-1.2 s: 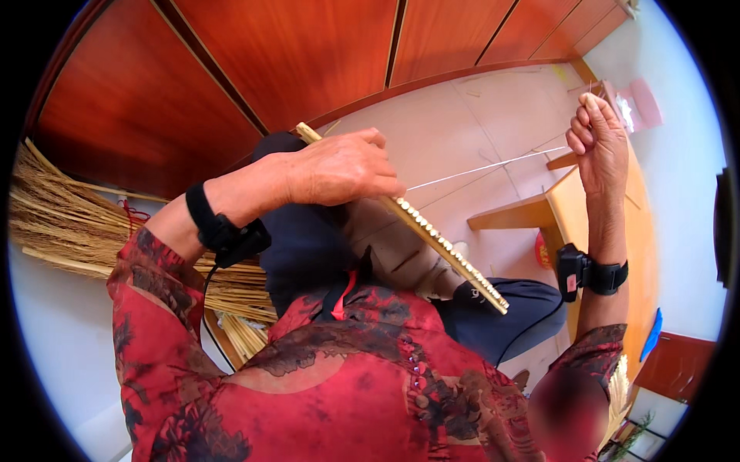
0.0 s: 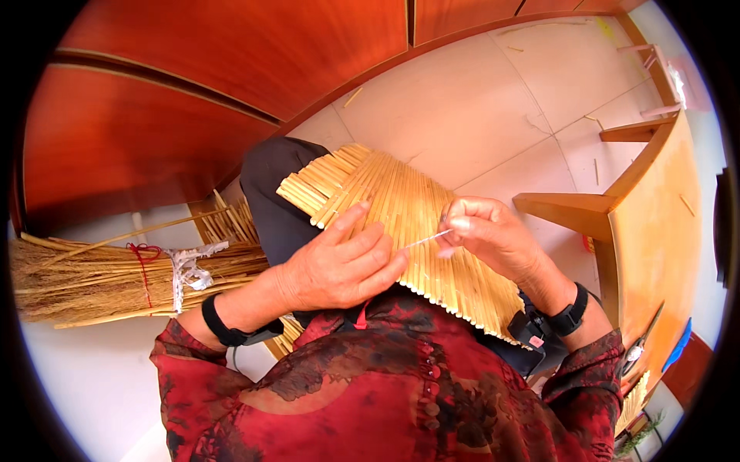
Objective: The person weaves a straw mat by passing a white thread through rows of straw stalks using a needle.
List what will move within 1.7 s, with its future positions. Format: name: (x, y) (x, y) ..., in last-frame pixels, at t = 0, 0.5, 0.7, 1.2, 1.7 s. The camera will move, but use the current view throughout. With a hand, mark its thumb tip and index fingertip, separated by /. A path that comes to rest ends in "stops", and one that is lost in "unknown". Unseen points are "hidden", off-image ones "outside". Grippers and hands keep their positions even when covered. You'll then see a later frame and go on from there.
woven straw mat: (410, 225) (394, 223) (397, 224) (409, 233) (394, 228)
white thread with needle: (429, 238) (416, 243) (417, 239) (437, 250) (396, 256)
left hand: (381, 267)/(395, 258) (378, 275)/(385, 268) (379, 271)/(386, 268) (355, 264)/(369, 254) (358, 265)/(367, 258)
right hand: (452, 217)/(450, 240) (430, 188)/(433, 224) (428, 176)/(435, 210) (457, 201)/(453, 208) (413, 259)/(402, 242)

